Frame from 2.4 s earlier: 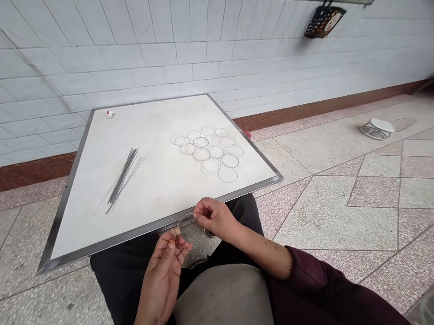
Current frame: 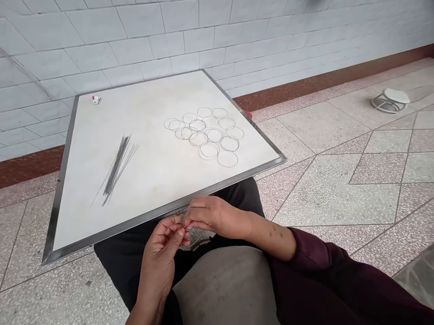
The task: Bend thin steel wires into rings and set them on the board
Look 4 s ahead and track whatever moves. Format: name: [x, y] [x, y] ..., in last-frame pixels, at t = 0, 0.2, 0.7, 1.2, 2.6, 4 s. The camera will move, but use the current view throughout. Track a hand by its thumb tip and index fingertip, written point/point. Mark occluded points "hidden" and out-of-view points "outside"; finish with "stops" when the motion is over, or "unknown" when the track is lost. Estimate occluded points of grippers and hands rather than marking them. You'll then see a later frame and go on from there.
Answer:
thin steel wire ring: [194, 227] [194, 229] [195, 220] [191, 202] [199, 194] [193, 201]
left hand: [185, 228]/[184, 222] [186, 228]/[185, 225] [186, 220]/[185, 214] [180, 201]/[173, 188] [189, 189]/[191, 192] [182, 206]/[180, 205]
right hand: [186, 229]/[186, 227] [187, 231]/[185, 229] [187, 223]/[184, 222] [185, 201]/[181, 200] [189, 189]/[185, 190] [184, 186]/[180, 178]

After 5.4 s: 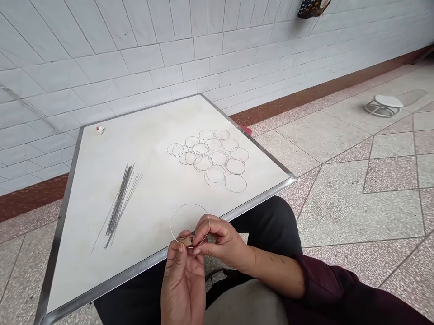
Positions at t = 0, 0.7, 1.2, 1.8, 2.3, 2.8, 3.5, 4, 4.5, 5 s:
thin steel wire ring: [190, 226] [193, 228] [191, 227] [192, 233] [194, 238] [200, 229] [200, 191] [200, 175] [200, 177] [200, 179]
left hand: [183, 242]/[180, 243] [184, 247]/[182, 248] [182, 245]/[180, 244] [182, 251]/[182, 249] [183, 255]/[183, 254] [192, 241]/[191, 240] unknown
right hand: [193, 254]/[195, 246] [196, 254]/[200, 251] [203, 249]/[203, 242] [205, 259]/[208, 250] [214, 233]/[208, 230] [213, 220]/[210, 223] [256, 203]/[250, 201] [252, 202]/[246, 201] stops

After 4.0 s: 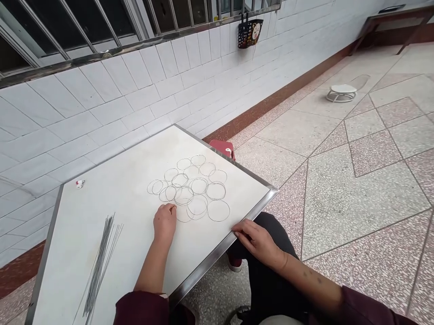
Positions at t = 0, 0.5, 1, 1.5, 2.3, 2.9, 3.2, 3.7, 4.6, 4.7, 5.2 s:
thin steel wire: hidden hidden hidden hidden hidden hidden hidden hidden hidden [91, 296] outside
right hand: [238, 233]/[232, 232] [237, 233]/[232, 232] [237, 235]/[233, 233] [225, 248]/[221, 247] [206, 257]/[204, 257] [207, 260]/[205, 260] [207, 258]/[204, 258] [208, 257]/[205, 257] [209, 261]/[206, 260] stops

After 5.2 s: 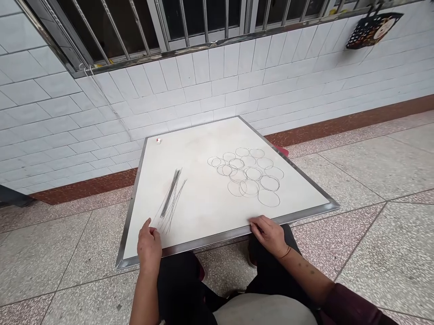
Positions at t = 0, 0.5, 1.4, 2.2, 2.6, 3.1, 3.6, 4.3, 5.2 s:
thin steel wire: [163, 219] [206, 242] [219, 241] [219, 242] [235, 235] [256, 254] [267, 291] [279, 321] [279, 316]
left hand: [157, 225]/[152, 219] [191, 244]/[189, 231] [203, 240]/[207, 234] [198, 236]/[198, 230] [204, 228]/[205, 222] [227, 242]/[228, 253] [236, 262]/[250, 275] [248, 294]/[272, 319] [254, 299]/outside
right hand: [253, 224]/[249, 223] [234, 228]/[229, 218] [231, 236]/[223, 238] [243, 241]/[234, 237] [266, 228]/[250, 215] [279, 235]/[260, 213] [275, 264]/[251, 233] [273, 301]/[246, 285] [272, 299]/[243, 277]

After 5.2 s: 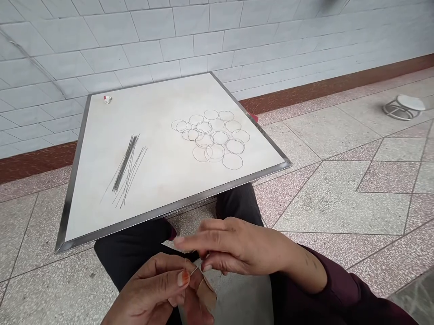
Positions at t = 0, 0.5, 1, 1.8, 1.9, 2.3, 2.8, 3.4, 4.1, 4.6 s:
thin steel wire: [212, 284] [213, 280] [217, 272] [229, 269] [229, 268] [228, 269] [226, 269] [222, 263] [221, 259] [208, 247]
left hand: [190, 271]/[185, 300] [192, 270]/[202, 274] unknown
right hand: [208, 267]/[177, 252] [207, 260]/[194, 263] [209, 250]/[196, 253] [211, 249]/[203, 255] [211, 250]/[202, 253] [216, 263]/[204, 260] [211, 255]/[202, 256] [212, 240]/[201, 245] [212, 236]/[203, 240] [203, 225]/[197, 222]

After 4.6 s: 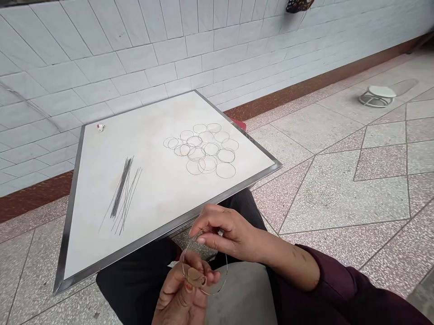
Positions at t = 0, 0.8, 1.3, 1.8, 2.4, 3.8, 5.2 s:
thin steel wire: [205, 264] [185, 246] [181, 238] [180, 234] [183, 233] stops
left hand: [195, 280]/[195, 281] [176, 259]/[175, 258] [172, 258]/[172, 255] [172, 256]/[173, 250] [175, 253]/[176, 254] [179, 250]/[175, 248] [173, 249]/[171, 249]
right hand: [198, 242]/[193, 239] [203, 229]/[196, 223] [191, 273]/[183, 261] [193, 266]/[189, 261] [194, 262]/[198, 256] [201, 241]/[201, 237] [203, 233]/[204, 230]

